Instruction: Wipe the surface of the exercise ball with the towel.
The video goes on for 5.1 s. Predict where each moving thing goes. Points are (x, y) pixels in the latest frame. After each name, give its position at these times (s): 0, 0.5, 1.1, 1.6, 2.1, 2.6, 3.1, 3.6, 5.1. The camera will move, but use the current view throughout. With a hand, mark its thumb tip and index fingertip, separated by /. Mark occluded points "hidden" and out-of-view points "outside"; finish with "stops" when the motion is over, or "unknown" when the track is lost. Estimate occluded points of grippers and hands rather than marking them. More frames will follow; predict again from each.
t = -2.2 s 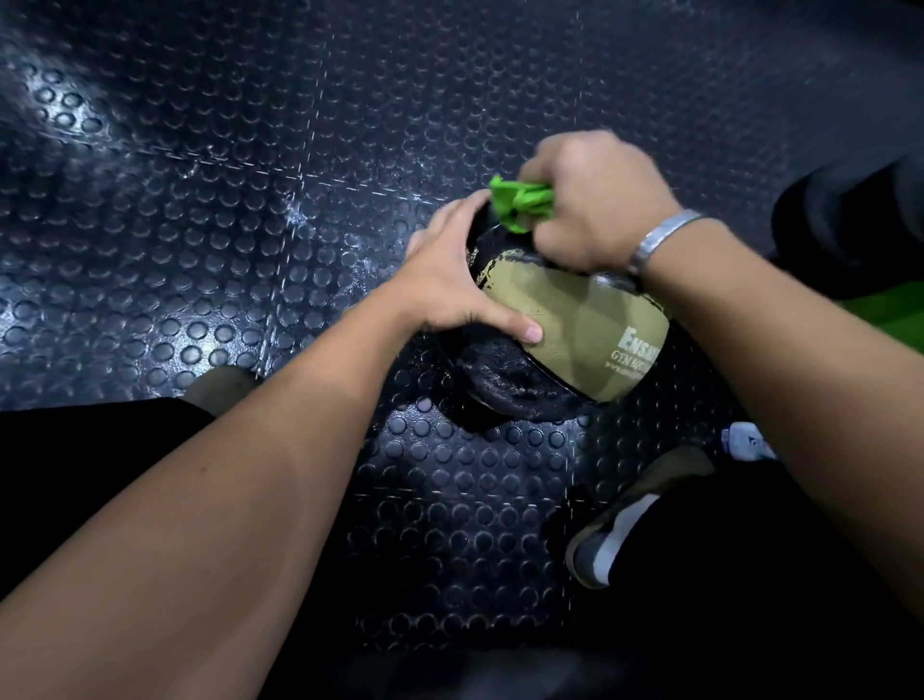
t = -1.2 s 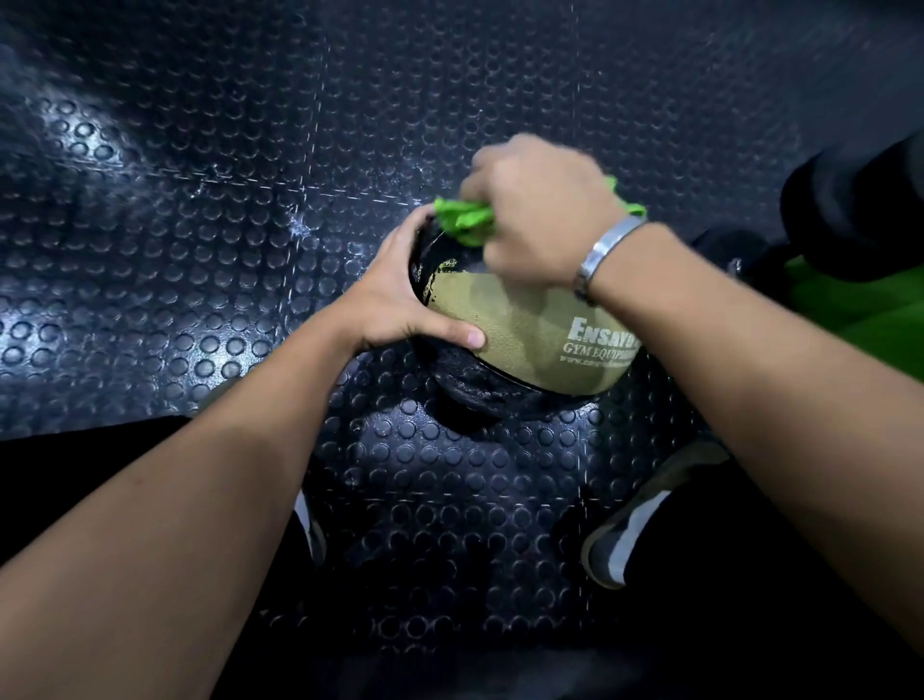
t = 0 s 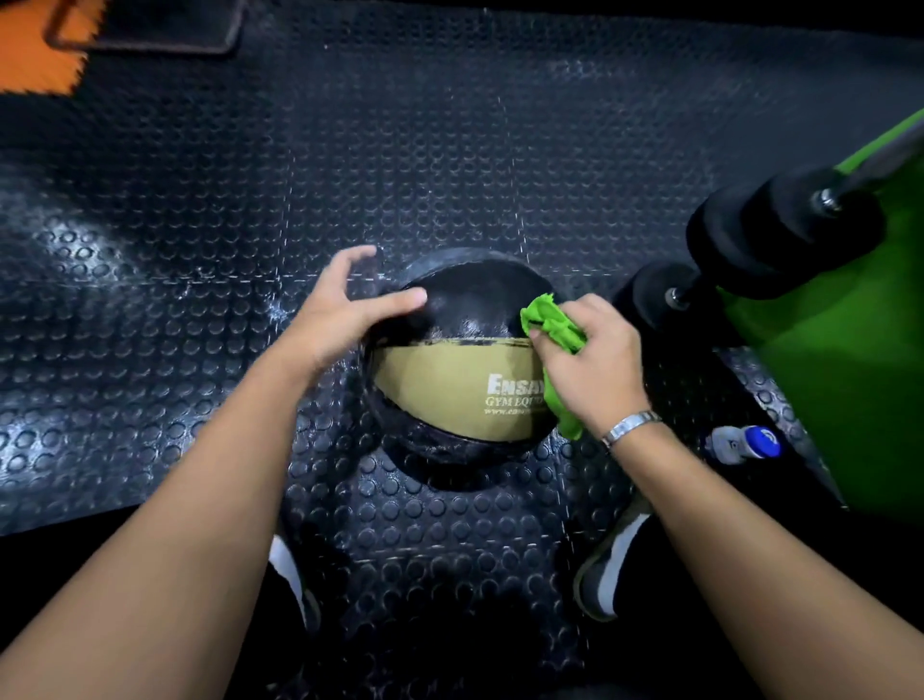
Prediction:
black and olive medicine ball: (465, 355) (433, 380) (419, 420) (416, 411) (417, 415) (416, 419) (421, 412) (413, 411) (406, 417)
green towel: (556, 339) (551, 384) (541, 427) (539, 409) (537, 369) (531, 377) (496, 336) (501, 347) (373, 347)
left hand: (432, 305)/(390, 259) (429, 342)/(432, 328) (426, 431)/(425, 397) (423, 419)/(422, 388) (428, 423)/(429, 388) (428, 425)/(428, 390) (430, 424)/(431, 390) (433, 433)/(432, 395) (452, 434)/(450, 414)
right hand: (535, 333)/(547, 344) (542, 344)/(549, 341) (526, 402)/(534, 399) (517, 391)/(525, 388) (513, 372)/(517, 367) (506, 370)/(512, 365) (484, 360)/(491, 358) (486, 355)/(492, 354) (394, 366)/(386, 363)

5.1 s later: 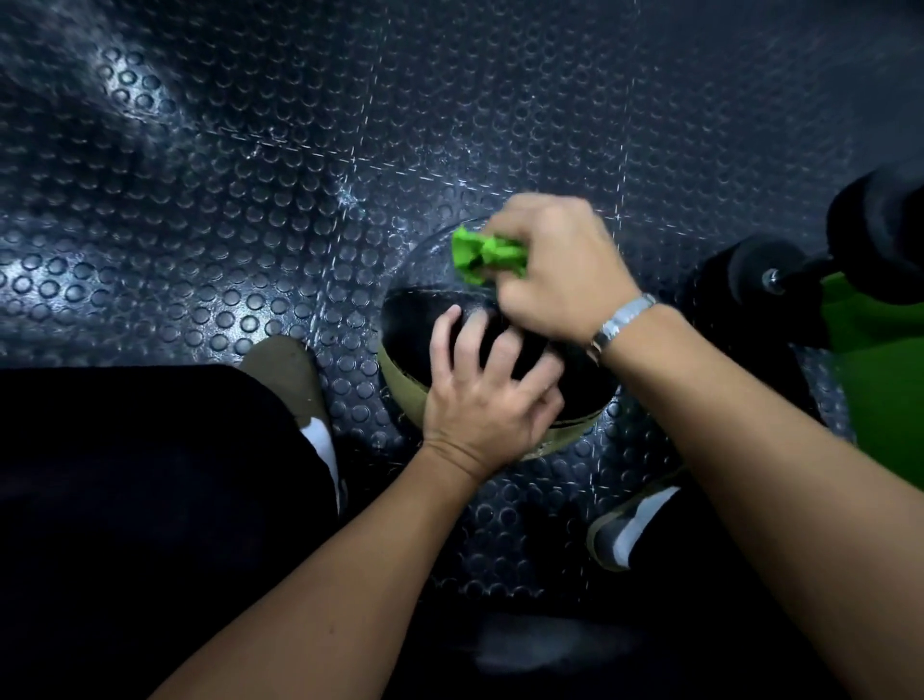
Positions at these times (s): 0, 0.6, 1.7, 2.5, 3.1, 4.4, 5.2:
black and olive medicine ball: (498, 338) (510, 341) (497, 351) (509, 333) (514, 332) (521, 340) (510, 340)
green towel: (488, 254) (480, 234) (395, 259) (518, 222) (444, 200) (521, 202) (549, 218)
left hand: (545, 367)/(545, 346) (571, 373)/(578, 338) (574, 379)/(577, 352) (578, 385)/(571, 357) (574, 378)/(580, 346) (560, 377)/(573, 339) (526, 368)/(539, 331)
right hand: (507, 281)/(495, 275) (478, 259)/(490, 263) (398, 250)/(418, 244) (410, 219)/(408, 199) (448, 200)/(465, 193) (520, 211)/(523, 214) (539, 225)/(552, 228)

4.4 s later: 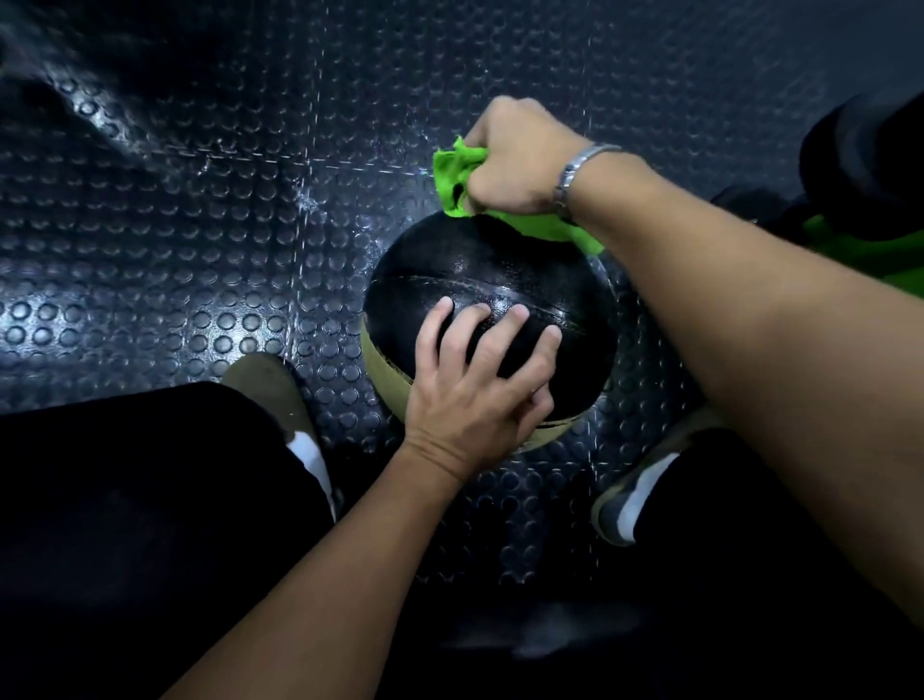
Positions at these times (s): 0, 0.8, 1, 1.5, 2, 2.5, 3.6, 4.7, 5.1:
black and olive medicine ball: (488, 329) (475, 331) (478, 331) (480, 328) (478, 325) (480, 324) (475, 324) (448, 322) (465, 333)
green towel: (469, 185) (500, 198) (434, 181) (546, 199) (569, 225) (549, 200) (585, 244) (573, 289) (592, 322)
left hand: (532, 363)/(540, 321) (496, 358)/(504, 318) (496, 354)/(504, 317) (502, 359)/(510, 322) (474, 236)/(470, 228) (472, 235)/(469, 242) (453, 229)/(450, 237) (403, 218)/(409, 221) (423, 248)/(428, 248)
right hand: (469, 195)/(474, 197) (491, 207)/(504, 209) (447, 191)/(449, 198) (531, 210)/(555, 219) (556, 240)/(576, 242) (540, 218)/(555, 217) (562, 242)/(571, 252) (560, 292)/(562, 295) (583, 309)/(581, 302)

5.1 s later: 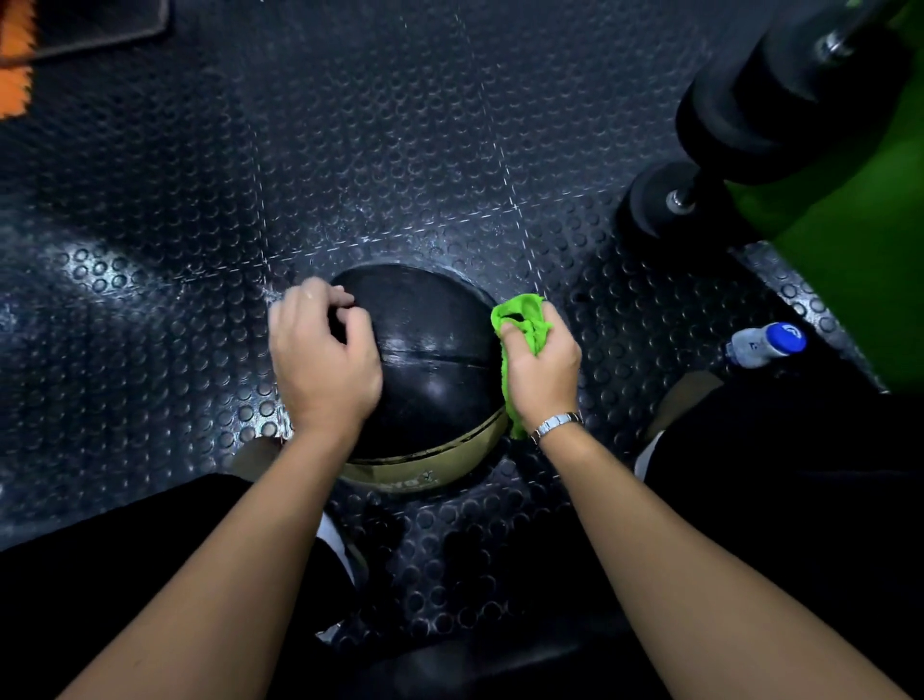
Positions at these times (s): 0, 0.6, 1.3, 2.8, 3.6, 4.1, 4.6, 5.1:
black and olive medicine ball: (401, 375) (429, 426) (413, 336) (377, 195) (381, 197) (382, 201) stops
green towel: (520, 332) (562, 363) (537, 296) (483, 178) (487, 164) (476, 183) (452, 146) (492, 203)
left hand: (341, 314)/(348, 312) (406, 416)/(402, 395) (374, 249)/(374, 244) (390, 76)/(385, 85) (398, 84)/(386, 83) (399, 93)/(383, 84) stops
right hand: (505, 323)/(508, 317) (553, 363)/(553, 366) (518, 277)/(527, 293) (472, 157)/(472, 151) (473, 150)/(470, 138) (463, 161)/(459, 155) (446, 147)/(440, 140) (477, 179)/(473, 173)

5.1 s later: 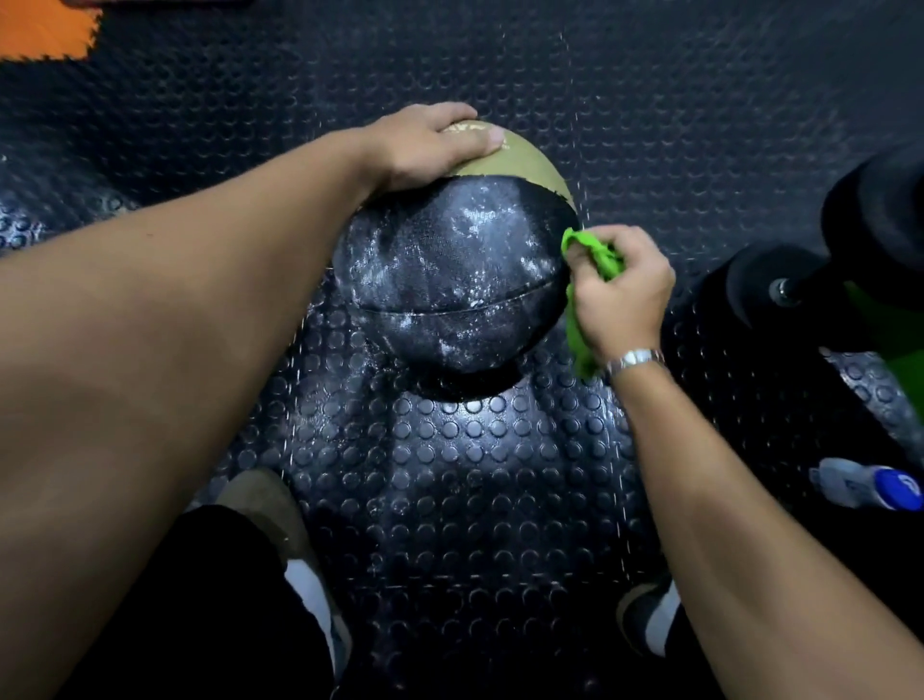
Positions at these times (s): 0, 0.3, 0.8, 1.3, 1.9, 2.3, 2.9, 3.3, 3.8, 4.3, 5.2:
black and olive medicine ball: (456, 245) (456, 244) (457, 239) (458, 242) (462, 244) (464, 245) (465, 248) (466, 248) (473, 251) (474, 250) (459, 245)
green towel: (589, 271) (587, 287) (538, 271) (573, 254) (571, 266) (552, 257) (547, 200) (510, 208) (545, 215) (491, 228) (546, 263)
left hand: (506, 126)/(478, 109) (507, 122)/(478, 106) (504, 114)/(472, 102) (510, 122)/(477, 109) (503, 125)/(472, 113) (509, 123)/(474, 111) (510, 129)/(477, 111) (512, 135)/(479, 114) (520, 140)/(485, 116) (527, 140)/(491, 117) (488, 125)/(466, 111)
right hand: (577, 240)/(575, 232) (578, 268)/(579, 257) (547, 288)/(538, 265) (574, 264)/(569, 240) (568, 271)/(565, 248) (552, 265)/(547, 243) (548, 209)/(541, 189) (518, 217)/(501, 199) (542, 214)/(525, 195) (502, 232)/(482, 217) (540, 277)/(525, 242)

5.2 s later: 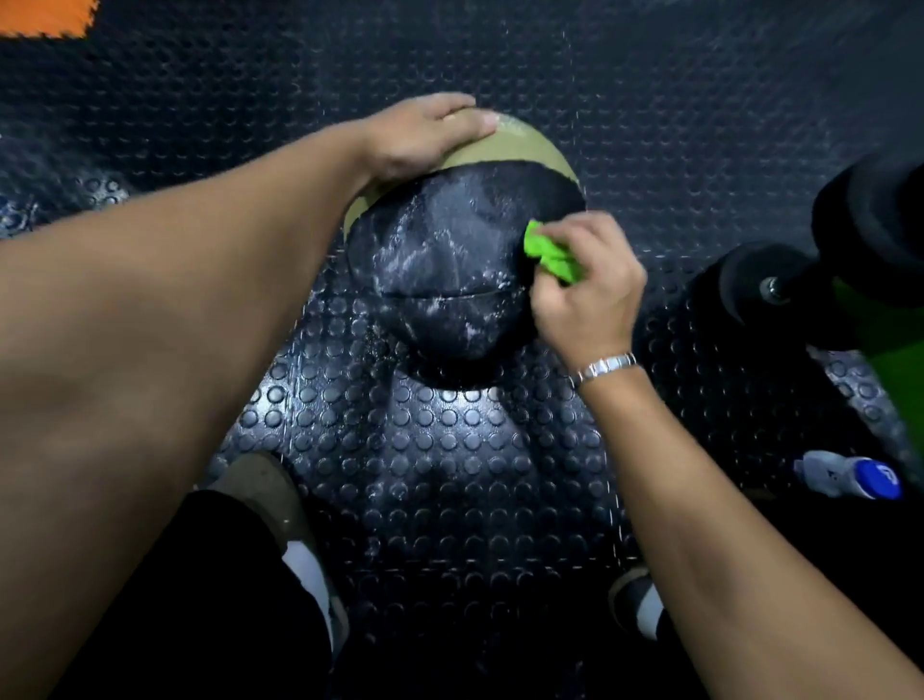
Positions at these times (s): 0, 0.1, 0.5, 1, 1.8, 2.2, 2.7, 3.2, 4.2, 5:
black and olive medicine ball: (465, 235) (468, 233) (472, 225) (485, 218) (481, 224) (476, 229) stops
green towel: (552, 253) (509, 268) (514, 286) (533, 263) (481, 260) (482, 238) (491, 202) (509, 264) (542, 274) (531, 231)
left hand: (497, 117)/(475, 104) (502, 114)/(478, 103) (516, 102)/(502, 115) (548, 101)/(529, 119) (534, 106)/(515, 104) (522, 117)/(504, 103) (522, 136)/(506, 108) (519, 114)/(496, 104) (513, 112)/(492, 102) (519, 103)/(496, 94)
right hand: (545, 266)/(531, 231) (524, 282)/(507, 244) (526, 294)/(510, 258) (533, 286)/(519, 247) (507, 272)/(497, 247) (499, 236)/(491, 217) (469, 191)/(468, 178) (426, 283)/(433, 275) (461, 274)/(452, 268) (525, 266)/(504, 215)

